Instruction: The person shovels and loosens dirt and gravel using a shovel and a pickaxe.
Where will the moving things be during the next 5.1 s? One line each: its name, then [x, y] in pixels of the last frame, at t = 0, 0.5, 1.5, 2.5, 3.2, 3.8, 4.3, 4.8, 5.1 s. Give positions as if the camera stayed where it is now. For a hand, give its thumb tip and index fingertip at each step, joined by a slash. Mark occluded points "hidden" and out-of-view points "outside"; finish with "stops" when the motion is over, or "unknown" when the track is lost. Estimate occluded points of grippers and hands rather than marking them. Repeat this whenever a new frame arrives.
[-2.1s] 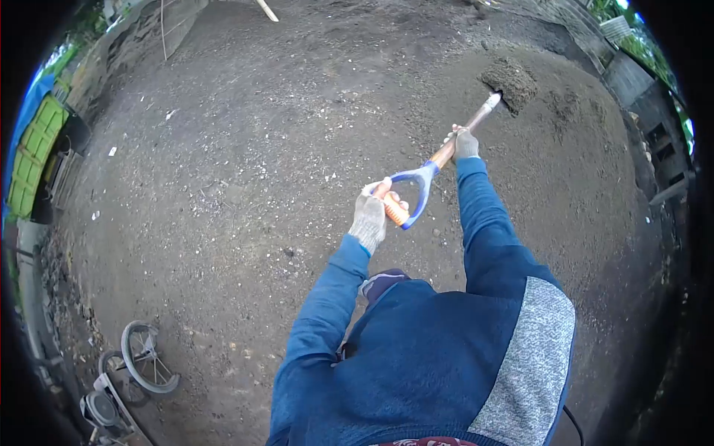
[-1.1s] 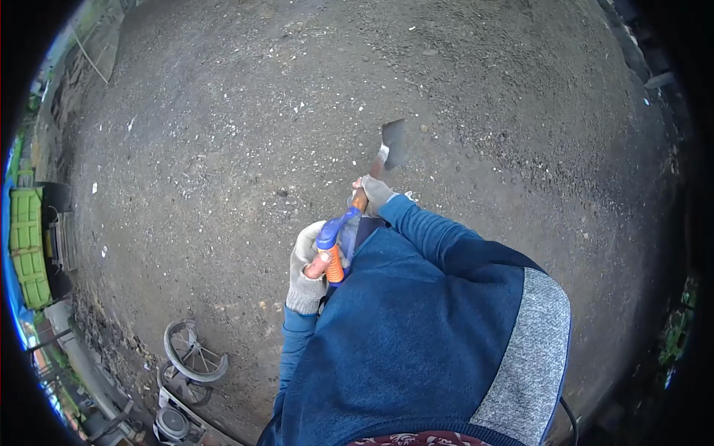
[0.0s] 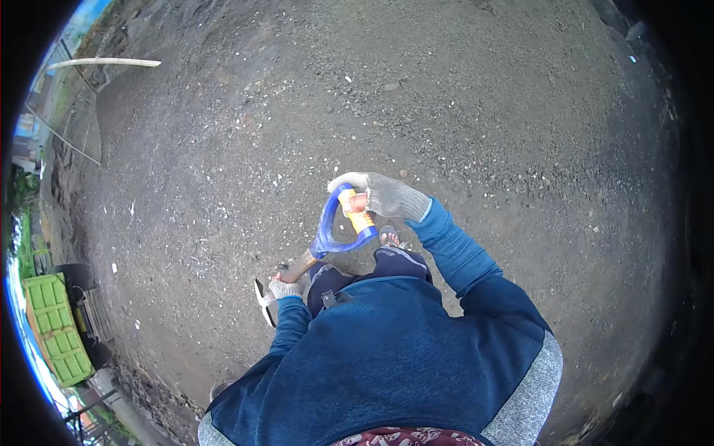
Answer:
shovel with blue and orange D-handle: [299, 268] [278, 205] [288, 53] [287, 20] [296, 1] [282, 23] [288, 42] [304, 50] [333, 63]
left hand: [288, 271]/[288, 270] [254, 211]/[258, 214] [286, 55]/[287, 58] [298, 28]/[296, 34] [308, 9]/[307, 10] [289, 28]/[290, 30] [299, 54]/[296, 65] [313, 62]/[312, 69] [347, 81]/[348, 87]
right hand: [349, 209]/[334, 190] [346, 158]/[343, 144] [336, 46]/[343, 47] [287, 18]/[292, 20] [289, 7]/[292, 8] [283, 25]/[284, 26] [284, 35]/[283, 35] [303, 37]/[307, 41] [342, 42]/[344, 46]

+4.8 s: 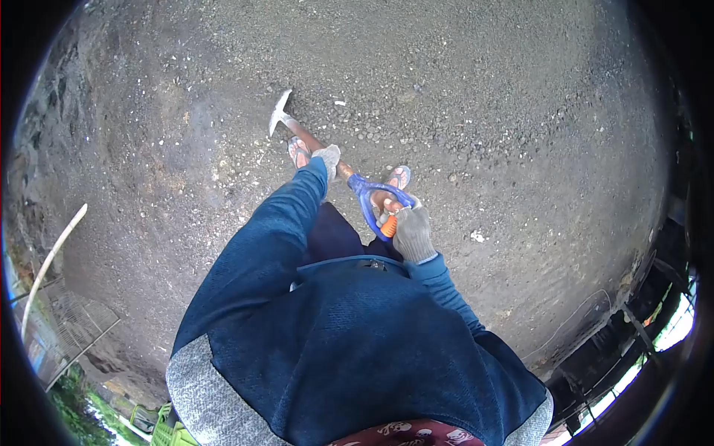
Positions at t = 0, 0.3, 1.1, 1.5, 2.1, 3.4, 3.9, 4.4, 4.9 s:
shovel with blue and orange D-handle: [339, 166] [430, 200] [442, 226] [391, 204] [492, 241] [486, 225] [530, 269] [494, 258] [591, 234]
left hand: [333, 148]/[334, 156] [431, 188]/[425, 185] [452, 211]/[450, 207] [391, 184]/[387, 183] [490, 228]/[488, 225] [480, 213]/[479, 214] [529, 253]/[524, 248] [476, 239]/[473, 235] [582, 222]/[578, 218]
right hand: [389, 206]/[391, 201] [500, 246]/[500, 246] [501, 282]/[505, 280] [455, 246]/[459, 239] [548, 278]/[547, 278] [534, 261]/[535, 258] [567, 313]/[567, 309] [542, 279]/[543, 272] [621, 256]/[620, 254]

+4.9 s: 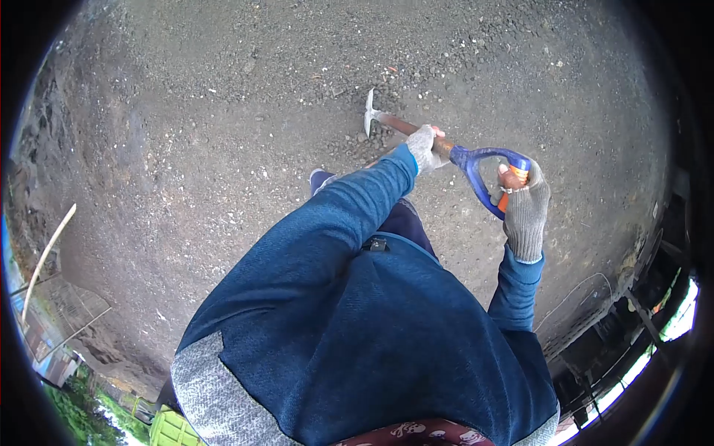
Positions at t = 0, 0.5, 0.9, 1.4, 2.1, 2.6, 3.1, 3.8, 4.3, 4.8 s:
shovel with blue and orange D-handle: [435, 143] [314, 151] [445, 145] [414, 174] [490, 214] [562, 198] [612, 151] [615, 49] [586, 24] [581, 12]
left hand: [441, 136]/[435, 132] [316, 138]/[320, 141] [448, 132]/[445, 132] [411, 160]/[411, 158] [475, 180]/[470, 177] [572, 198]/[566, 196] [650, 143]/[638, 151] [629, 34]/[629, 37] [596, 15]/[600, 20] [584, 17]/[587, 21]
right hand: [502, 167]/[507, 165] [379, 167]/[383, 156] [510, 185]/[514, 179] [491, 191]/[495, 183] [553, 290]/[553, 270] [574, 198]/[565, 196] [587, 142]/[586, 144] [596, 48]/[594, 47] [567, 23]/[568, 27] [571, 7]/[569, 11]

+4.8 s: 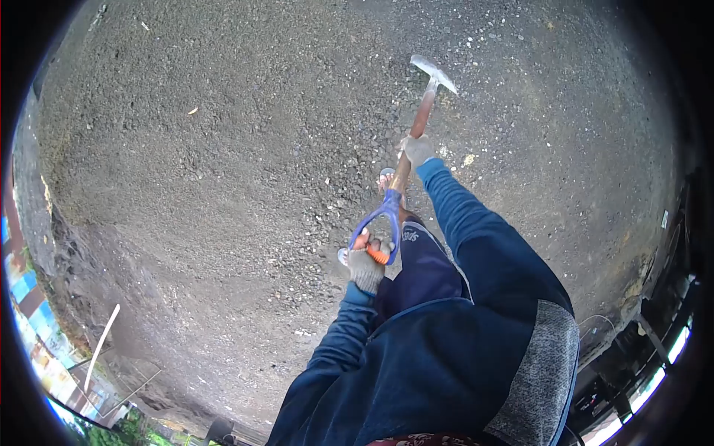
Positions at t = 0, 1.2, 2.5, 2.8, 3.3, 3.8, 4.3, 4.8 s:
shovel with blue and orange D-handle: [406, 163] [335, 287] [306, 344] [297, 342] [300, 373] [306, 360] [297, 369] [285, 381]
left hand: [364, 231]/[369, 238] [299, 365]/[303, 371] [281, 394]/[283, 396] [280, 382]/[282, 383] [281, 422]/[285, 424] [294, 400]/[295, 399] [277, 406]/[279, 409] [267, 411]/[269, 412]
right hand: [405, 139]/[407, 143] [330, 271]/[339, 273] [306, 325]/[312, 323] [300, 317]/[305, 316] [298, 360]/[300, 352] [304, 332]/[309, 328] [298, 350]/[302, 347] [300, 363]/[297, 356]

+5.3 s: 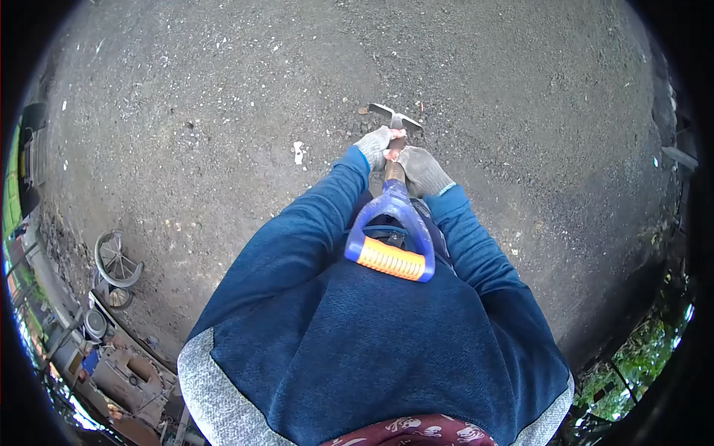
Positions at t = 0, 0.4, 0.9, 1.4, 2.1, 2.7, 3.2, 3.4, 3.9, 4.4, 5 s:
shovel with blue and orange D-handle: [395, 169] [384, 135] [484, 189] [402, 187] [482, 237] [432, 291] [387, 295] [374, 284] [396, 246] [408, 211] [445, 247]
left hand: [401, 133]/[397, 140] [366, 113]/[367, 115] [477, 177]/[475, 179] [387, 174]/[390, 178] [474, 216]/[474, 216] [374, 366]/[388, 357] [358, 368]/[369, 366] [349, 363]/[359, 363] [366, 308]/[377, 309] [382, 272]/[389, 273] [412, 320]/[422, 319]
right hand: [392, 152]/[387, 155] [465, 175]/[465, 162] [539, 226]/[540, 217] [449, 197]/[449, 187] [538, 265]/[530, 250] [441, 234]/[442, 231] [379, 287]/[380, 286] [368, 282]/[369, 282] [390, 222]/[390, 223] [406, 197]/[407, 196] [438, 228]/[439, 227]

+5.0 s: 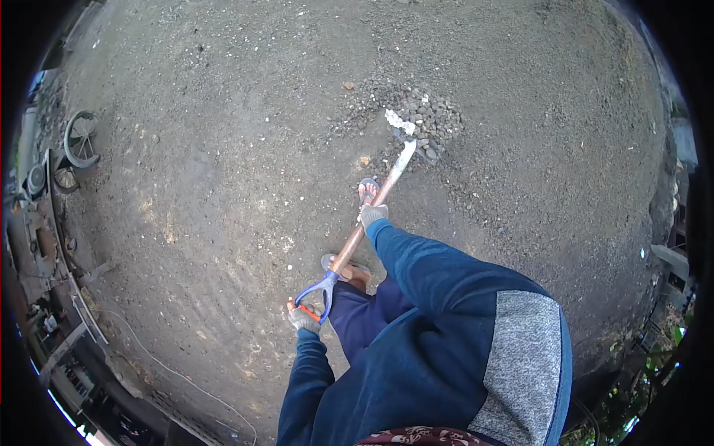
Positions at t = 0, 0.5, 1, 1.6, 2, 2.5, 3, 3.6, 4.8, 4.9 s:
shovel with blue and orange D-handle: [364, 225] [381, 304] [477, 264] [633, 277] [542, 293] [495, 312] [398, 200] [273, 214] [370, 194] [372, 213]
left hand: [288, 299]/[301, 305] [332, 390]/[345, 389] [419, 289]/[431, 296] [636, 310]/[633, 302] [567, 333]/[558, 327] [399, 401]/[412, 379] [302, 292]/[321, 298] [202, 305]/[214, 311] [293, 286]/[305, 293] [300, 308]/[312, 314]
right hand: [365, 205]/[367, 205] [375, 287]/[371, 292] [478, 253]/[475, 256] [626, 255]/[625, 255] [525, 260]/[523, 255] [512, 261]/[511, 258] [403, 157]/[404, 160] [276, 196]/[275, 197] [365, 179]/[366, 180] [366, 193]/[368, 196]

